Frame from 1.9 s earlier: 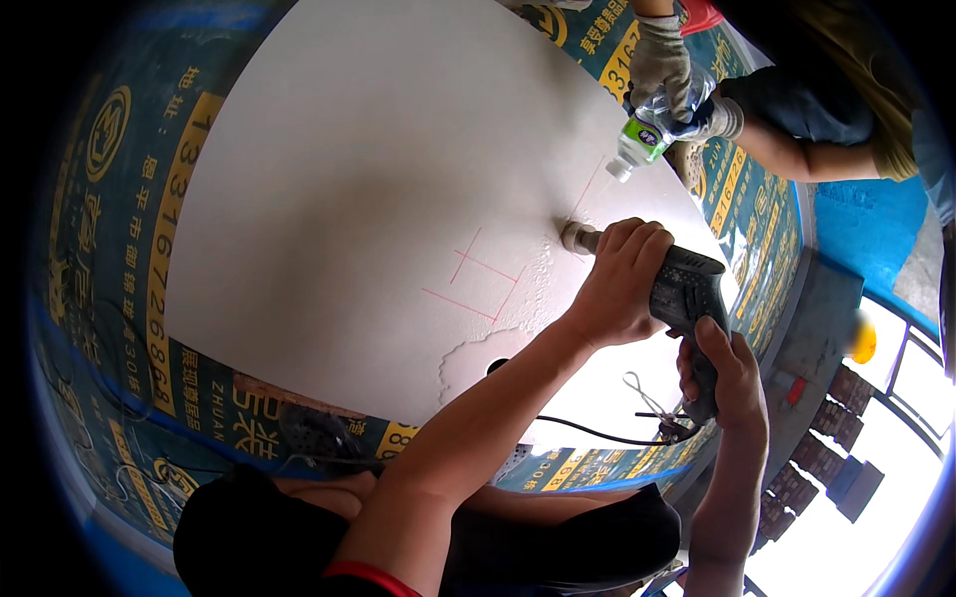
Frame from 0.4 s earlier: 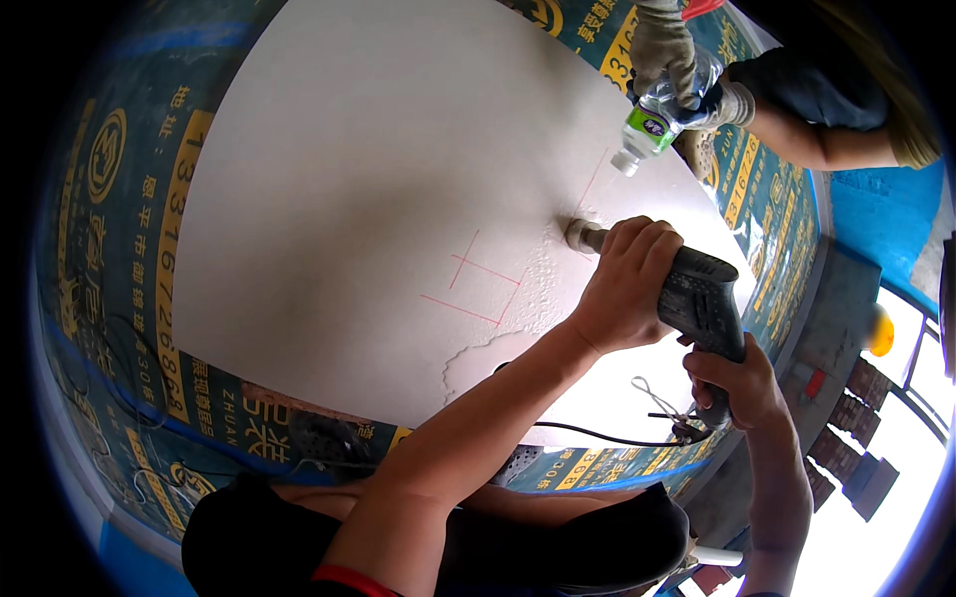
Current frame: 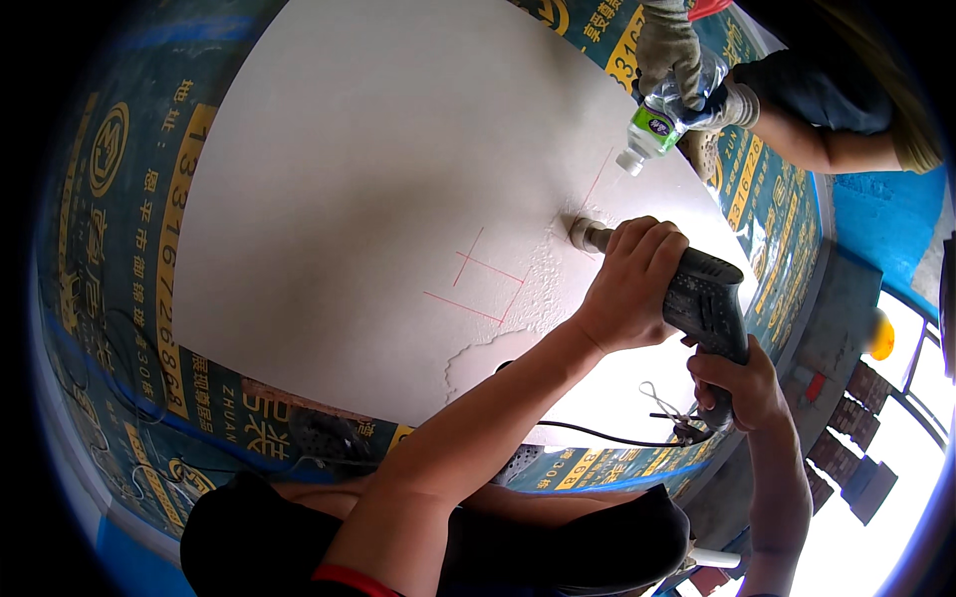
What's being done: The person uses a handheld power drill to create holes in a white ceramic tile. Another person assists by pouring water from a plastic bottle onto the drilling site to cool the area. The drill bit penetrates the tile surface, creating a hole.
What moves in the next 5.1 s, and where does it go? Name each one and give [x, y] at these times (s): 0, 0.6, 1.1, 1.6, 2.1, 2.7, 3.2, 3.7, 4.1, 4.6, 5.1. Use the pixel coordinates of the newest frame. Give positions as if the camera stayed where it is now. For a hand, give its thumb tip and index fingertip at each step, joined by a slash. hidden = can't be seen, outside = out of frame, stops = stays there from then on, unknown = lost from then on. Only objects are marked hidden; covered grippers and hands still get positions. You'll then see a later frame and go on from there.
left hand: [688, 302]/[687, 242] [687, 303]/[687, 243] [685, 306]/[688, 243] [683, 302]/[687, 244] [682, 305]/[688, 246] [679, 307]/[688, 252] [676, 311]/[688, 254] [673, 313]/[686, 257] [671, 314]/[684, 256] [672, 311]/[681, 252] [680, 309]/[680, 244]

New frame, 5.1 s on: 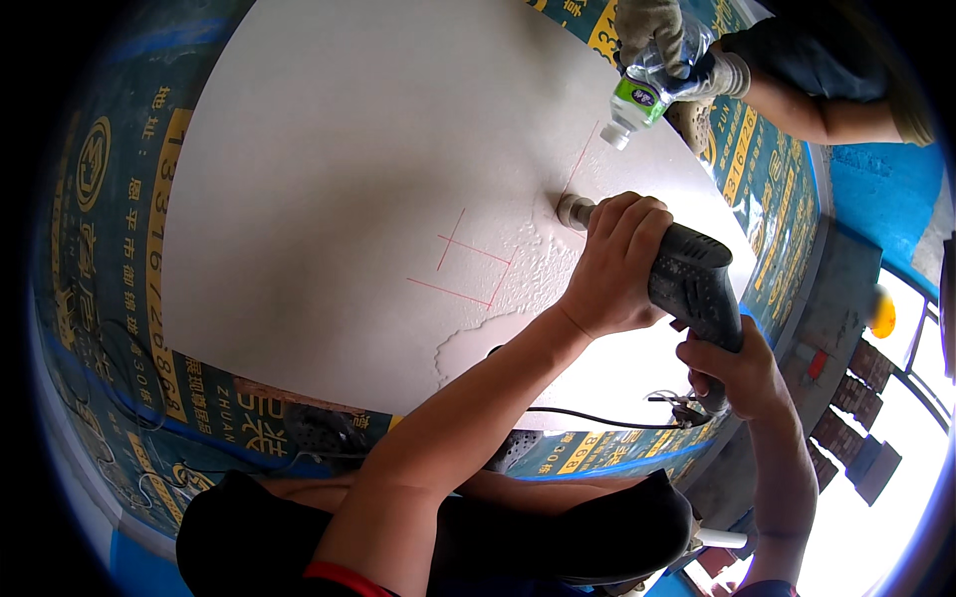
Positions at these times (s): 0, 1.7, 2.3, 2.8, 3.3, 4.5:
right hand: [681, 349]/[677, 337] [698, 333]/[693, 320] [701, 335]/[694, 319] stops

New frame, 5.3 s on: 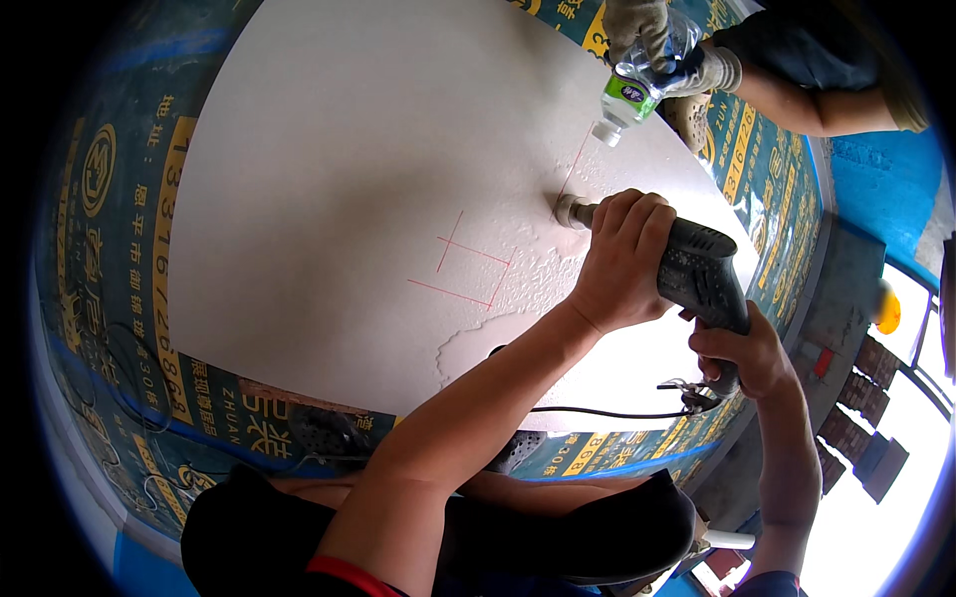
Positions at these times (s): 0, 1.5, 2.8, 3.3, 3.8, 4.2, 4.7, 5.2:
left hand: [685, 274]/[675, 210] [679, 282]/[670, 220] [673, 276]/[661, 214] [679, 275]/[660, 205] [683, 271]/[659, 197] [685, 269]/[664, 196] [687, 269]/[668, 195] [691, 273]/[674, 201]
right hand: [695, 341]/[686, 323] [680, 355]/[677, 339] [678, 349]/[675, 338] [682, 345]/[680, 335] [685, 338]/[686, 331] [690, 334]/[693, 328] [696, 331]/[693, 320] [702, 331]/[695, 317]

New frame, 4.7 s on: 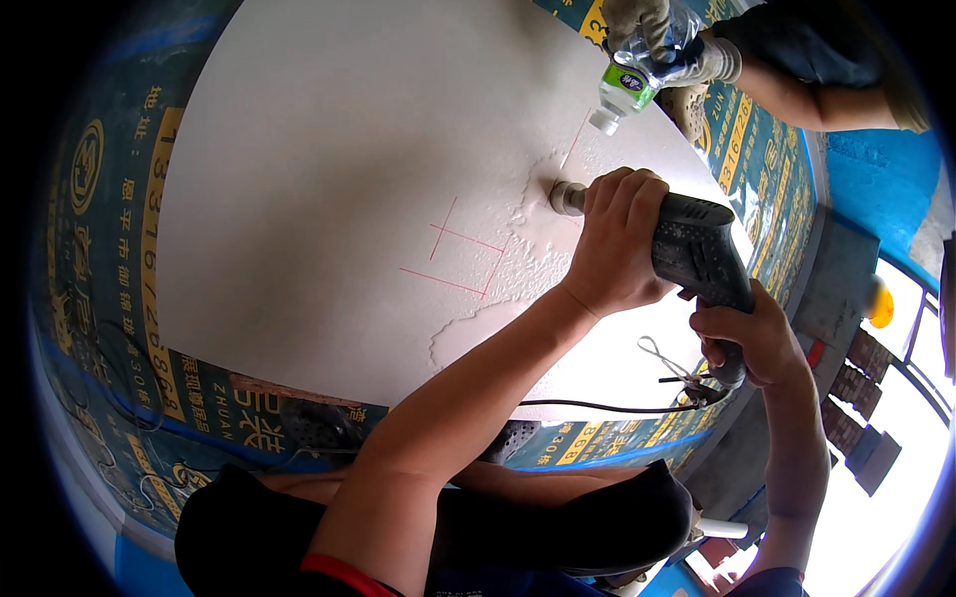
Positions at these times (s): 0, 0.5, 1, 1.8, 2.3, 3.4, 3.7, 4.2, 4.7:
dark gray corded power drill: [687, 239] [692, 240] [689, 248] [679, 262] [674, 262] [685, 235] [691, 232] [693, 239] [691, 248]
left hand: [685, 258]/[668, 184] [688, 262]/[674, 189] [684, 267]/[673, 196] [677, 273]/[669, 207] [670, 271]/[662, 207] [687, 253]/[664, 179] [692, 258]/[670, 180] [692, 261]/[673, 188] [685, 261]/[674, 194]
right hand: [694, 322]/[690, 310] [700, 321]/[692, 307] [694, 328]/[687, 311] [677, 340]/[674, 329] [675, 340]/[670, 329] [694, 314]/[691, 304] [700, 312]/[692, 296] [701, 319]/[689, 299] [696, 326]/[687, 307]

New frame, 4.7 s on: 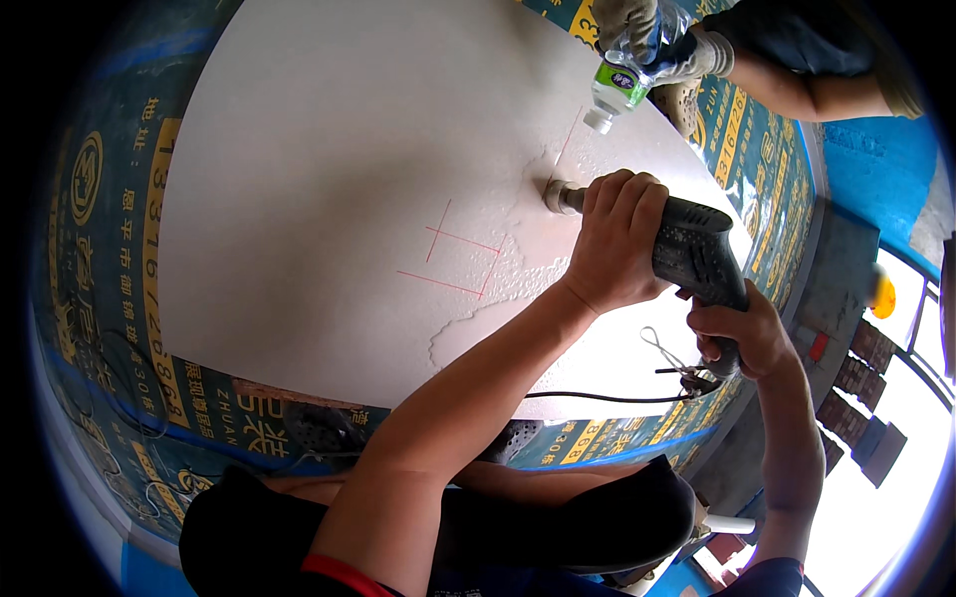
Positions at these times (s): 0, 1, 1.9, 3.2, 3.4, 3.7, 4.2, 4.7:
dark gray corded power drill: [686, 242] [676, 258] [667, 263] [662, 247] [664, 243] [665, 233] [676, 225] [686, 224]
left hand: [681, 255]/[667, 189] [675, 267]/[663, 202] [665, 271]/[656, 208] [666, 253]/[642, 186] [667, 251]/[643, 184] [669, 249]/[642, 177] [675, 244]/[652, 171] [681, 247]/[660, 171]
right hand: [693, 320]/[684, 301] [676, 334]/[672, 321] [665, 340]/[661, 327] [667, 326]/[667, 319] [670, 324]/[668, 317] [675, 316]/[672, 310] [685, 306]/[688, 301] [696, 303]/[691, 291]

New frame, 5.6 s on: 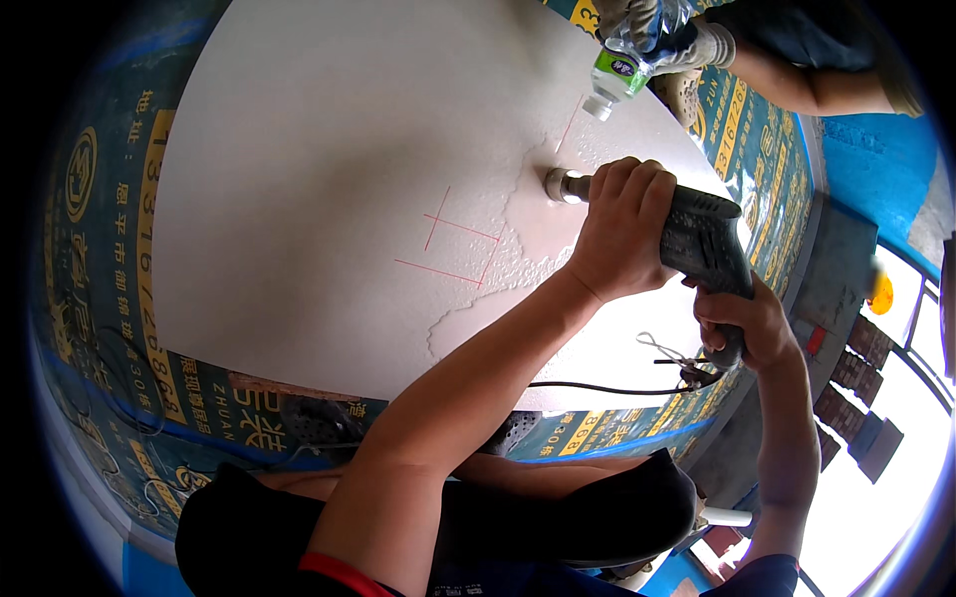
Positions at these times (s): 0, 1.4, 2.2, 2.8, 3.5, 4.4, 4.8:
dark gray corded power drill: [695, 230] [681, 249] [669, 252] [667, 236] [671, 219] [690, 205] [695, 210]
left hand: [686, 245]/[674, 179] [674, 260]/[668, 193] [665, 259]/[658, 196] [665, 247]/[649, 180] [674, 237]/[646, 163] [683, 230]/[663, 155] [688, 236]/[669, 160]
right hand: [701, 305]/[689, 287] [676, 324]/[672, 310] [667, 330]/[662, 316] [669, 321]/[669, 315] [676, 306]/[676, 298] [701, 282]/[698, 274] [709, 284]/[697, 273]

